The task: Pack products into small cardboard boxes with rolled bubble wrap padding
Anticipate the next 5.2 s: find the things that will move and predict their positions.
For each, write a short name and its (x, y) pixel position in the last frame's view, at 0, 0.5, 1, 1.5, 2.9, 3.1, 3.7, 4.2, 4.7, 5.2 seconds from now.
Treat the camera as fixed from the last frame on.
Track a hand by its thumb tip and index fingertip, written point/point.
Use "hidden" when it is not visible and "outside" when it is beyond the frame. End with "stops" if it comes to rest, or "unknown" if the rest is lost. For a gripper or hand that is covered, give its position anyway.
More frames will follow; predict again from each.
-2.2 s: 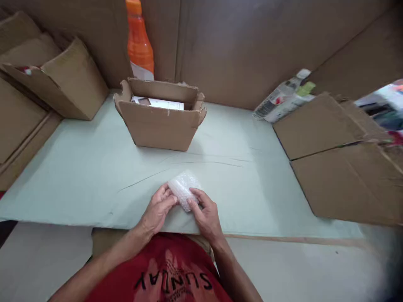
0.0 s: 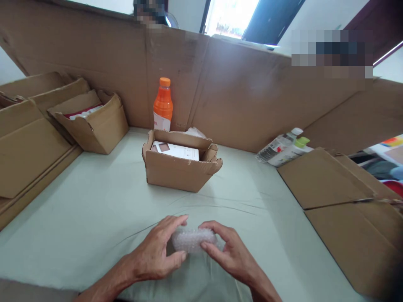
small cardboard box with white carton: (180, 165) (182, 163) (181, 163) (180, 164) (209, 192) (244, 191) (298, 182) (299, 178) stops
bubble wrap piece: (193, 240) (235, 149) (207, 157) (201, 160) (244, 198) (244, 198) hidden hidden hidden hidden
left hand: (177, 249)/(189, 218) (165, 167)/(177, 150) (162, 172)/(177, 160) (162, 172)/(175, 164) (190, 198)/(179, 184) (225, 191)/(216, 177) (278, 188)/(275, 171) (262, 215)/(271, 206) (193, 254)/(208, 246) (101, 120)/(99, 103)
right hand: (203, 241)/(200, 233) (242, 146)/(242, 143) (211, 152)/(213, 154) (204, 153)/(203, 155) (239, 227)/(240, 219) (267, 223)/(268, 221) (296, 212)/(315, 204) (288, 219)/(286, 215) (245, 212)/(243, 204) (202, 211)/(200, 199)

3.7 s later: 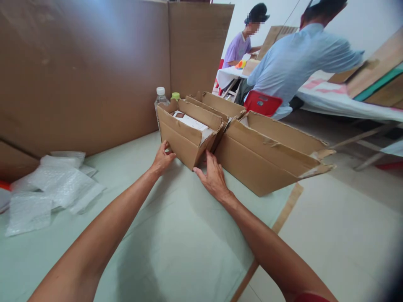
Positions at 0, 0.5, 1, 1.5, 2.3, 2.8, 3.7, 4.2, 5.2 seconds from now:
bubble wrap piece: hidden hidden (84, 183) (84, 183) (84, 183) (84, 183) (91, 175) (84, 210) (95, 254)
left hand: (176, 154)/(170, 138) (173, 195)/(178, 178) outside unknown
right hand: (196, 166)/(204, 148) (200, 174)/(199, 169) (162, 202)/(162, 191) (111, 251)/(105, 236) (93, 265)/(93, 251) outside (92, 192)/(91, 194) (80, 252)/(73, 236) (104, 294)/outside

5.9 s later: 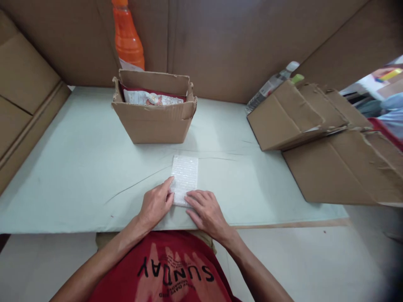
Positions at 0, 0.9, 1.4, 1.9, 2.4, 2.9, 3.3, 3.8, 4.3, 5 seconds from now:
small cardboard box with white and blue snack bags: (156, 112) (156, 112) (156, 112) (156, 112) (156, 112) (156, 112) (158, 105) (156, 102) (155, 100) (192, 124)
bubble wrap piece: (184, 180) (181, 184) (180, 187) (172, 190) (173, 187) (180, 171) (161, 71) (150, 105) (150, 100) (150, 100)
left hand: (170, 193)/(174, 178) (172, 200)/(173, 185) (168, 188)/(170, 178) (169, 194)/(163, 177) (169, 194)/(162, 171) (157, 172)/(151, 145) (132, 118)/(133, 88) (133, 122)/(134, 94) (128, 123)/(103, 90) (160, 139)/(156, 127)
right hand: (189, 209)/(183, 201) (189, 200)/(183, 195) (185, 201)/(182, 191) (180, 195)/(176, 190) (175, 196)/(172, 186) (184, 177)/(182, 175) (178, 88)/(177, 89) (161, 105)/(161, 109) (188, 86)/(186, 87) (206, 148)/(209, 148)

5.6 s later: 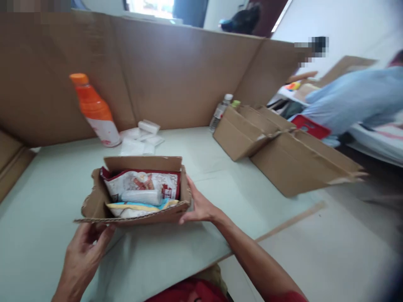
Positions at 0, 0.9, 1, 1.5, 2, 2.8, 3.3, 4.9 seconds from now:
small cardboard box with white and blue snack bags: (140, 197) (288, 178) (286, 176) (263, 172) stops
small cardboard box with red snack bags: outside outside outside outside outside (65, 208) (110, 202) (110, 202)
left hand: (115, 223)/(109, 217) (211, 219)/(214, 209) (207, 222)/(210, 212) (186, 243)/(193, 229) outside outside/(3, 203) (33, 277)/outside unknown
right hand: (182, 228)/(184, 171) (291, 198)/(329, 194) (290, 195)/(322, 191) (227, 217)/(225, 207) (170, 224)/(166, 217) (171, 224)/(167, 214) (167, 225)/(167, 202) (167, 169)/(157, 166)

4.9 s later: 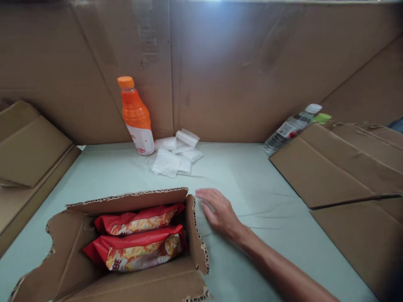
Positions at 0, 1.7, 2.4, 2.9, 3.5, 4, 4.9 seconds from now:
small cardboard box with red snack bags: (126, 252) (126, 224) (142, 188) (142, 188) (151, 187) (169, 182) (169, 182)
bubble wrap piece: (211, 183) (216, 191) (219, 188) (194, 244) (183, 270) (185, 264) (187, 291)
right hand: (203, 204)/(190, 197) (189, 251)/(184, 216) (192, 205)/(187, 199) (203, 296)/(186, 291) (187, 208)/(186, 187) (209, 227)/(204, 212) outside

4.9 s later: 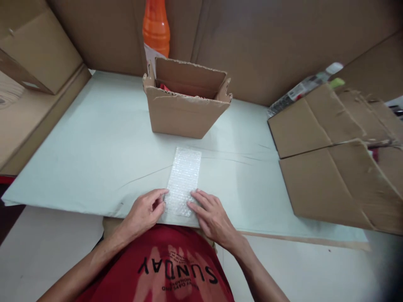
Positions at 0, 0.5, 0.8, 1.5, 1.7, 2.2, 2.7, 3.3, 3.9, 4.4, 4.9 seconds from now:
bubble wrap piece: (183, 181) (183, 173) (184, 173) (183, 173) (185, 181) (185, 178) (184, 177) (178, 191) (181, 192) (181, 195) (197, 185)
left hand: (163, 202)/(170, 193) (166, 194)/(171, 179) (169, 187)/(171, 172) (170, 194)/(178, 179) (170, 192)/(175, 177) (171, 182)/(173, 168) (171, 179)/(168, 164) (175, 194)/(167, 178) (176, 194)/(170, 176) (175, 187)/(176, 171) (172, 107)/(188, 80)
right hand: (200, 211)/(187, 203) (200, 195)/(195, 194) (202, 204)/(196, 198) (190, 193)/(184, 190) (190, 193)/(184, 191) (195, 197)/(190, 190) (188, 191)/(182, 184) (186, 198)/(181, 192) (186, 199)/(185, 196) (188, 196)/(186, 192) (205, 183)/(203, 184)

